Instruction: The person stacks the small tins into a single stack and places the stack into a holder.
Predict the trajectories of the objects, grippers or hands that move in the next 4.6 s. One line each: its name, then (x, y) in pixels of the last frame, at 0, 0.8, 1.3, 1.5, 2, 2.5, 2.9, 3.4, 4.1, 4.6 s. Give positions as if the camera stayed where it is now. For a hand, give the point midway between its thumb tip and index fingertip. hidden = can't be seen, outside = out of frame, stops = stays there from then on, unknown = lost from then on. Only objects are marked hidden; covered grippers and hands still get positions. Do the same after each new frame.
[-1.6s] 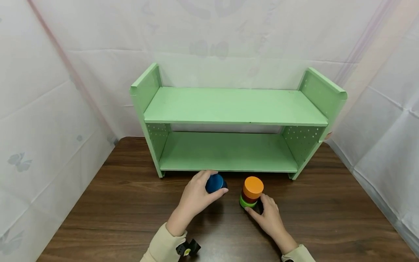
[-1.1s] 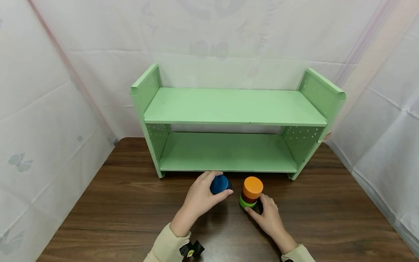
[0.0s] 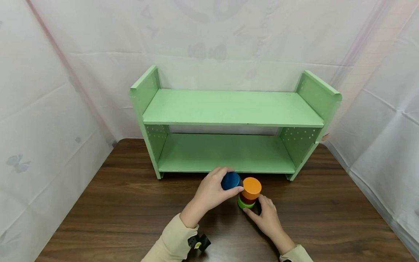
blue tin: (231, 181) (243, 181) (247, 182) (248, 182) (251, 183) (252, 183) stops
left hand: (234, 180) (246, 180) (249, 181) (250, 181) stops

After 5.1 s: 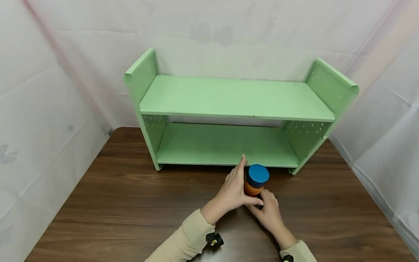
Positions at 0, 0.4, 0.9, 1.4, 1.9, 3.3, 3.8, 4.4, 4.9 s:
blue tin: (257, 176) (257, 176) (257, 176) (257, 176) (257, 176) (257, 177) (255, 181) (248, 186) (243, 189)
orange tin: (253, 188) (253, 188) (253, 188) (253, 188) (253, 188) (252, 189) (250, 194) (243, 199) (239, 202)
red tin: (251, 194) (251, 194) (251, 194) (251, 194) (251, 194) (249, 196) (247, 200) (240, 205) (237, 208)
green tin: hidden (247, 199) (247, 199) (247, 199) (247, 199) (247, 200) (244, 203) (238, 208) (234, 212)
left hand: (249, 179) (247, 186) (243, 189) (243, 190) (243, 191) (240, 196) (238, 201) (232, 205) (228, 209)
right hand: (245, 198) (245, 197) (244, 196) (244, 196) (244, 196) (244, 197) (240, 202) (233, 207) (229, 209)

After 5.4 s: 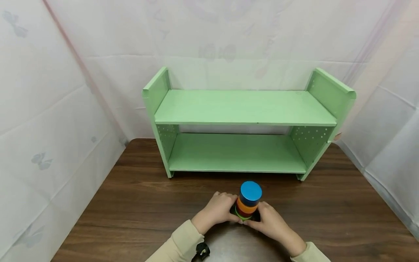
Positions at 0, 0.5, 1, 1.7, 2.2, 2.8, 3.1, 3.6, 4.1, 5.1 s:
blue tin: (250, 194) (249, 195) (249, 196) (244, 198) (240, 196) (237, 195) (235, 196) (231, 198) (231, 195) (231, 188)
orange tin: (247, 207) (245, 208) (244, 210) (239, 211) (236, 210) (234, 210) (232, 210) (228, 214) (229, 211) (229, 205)
red tin: (244, 213) (243, 215) (242, 217) (238, 218) (234, 217) (233, 218) (231, 218) (227, 222) (227, 219) (227, 215)
green tin: (243, 218) (241, 219) (240, 220) (236, 222) (232, 222) (231, 223) (230, 224) (226, 228) (227, 226) (227, 221)
left hand: (237, 214) (235, 215) (234, 218) (228, 220) (226, 220) (225, 220) (223, 220) (218, 225) (220, 223) (219, 218)
right hand: (239, 215) (236, 216) (235, 217) (230, 219) (227, 219) (225, 219) (224, 219) (219, 224) (221, 222) (219, 214)

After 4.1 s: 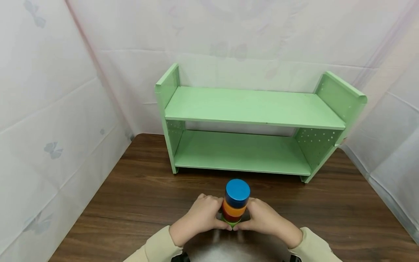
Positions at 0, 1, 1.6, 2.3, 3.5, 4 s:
blue tin: (237, 193) (238, 186) (237, 182) (239, 171) (235, 149) (228, 137)
orange tin: (234, 208) (235, 202) (234, 200) (236, 190) (233, 169) (226, 158)
red tin: (232, 217) (232, 212) (232, 210) (233, 201) (230, 182) (224, 172)
green tin: (232, 223) (232, 219) (232, 217) (232, 210) (230, 192) (225, 182)
left hand: (224, 220) (224, 215) (224, 214) (225, 207) (223, 190) (217, 181)
right hand: (226, 219) (225, 211) (224, 210) (225, 203) (223, 188) (219, 179)

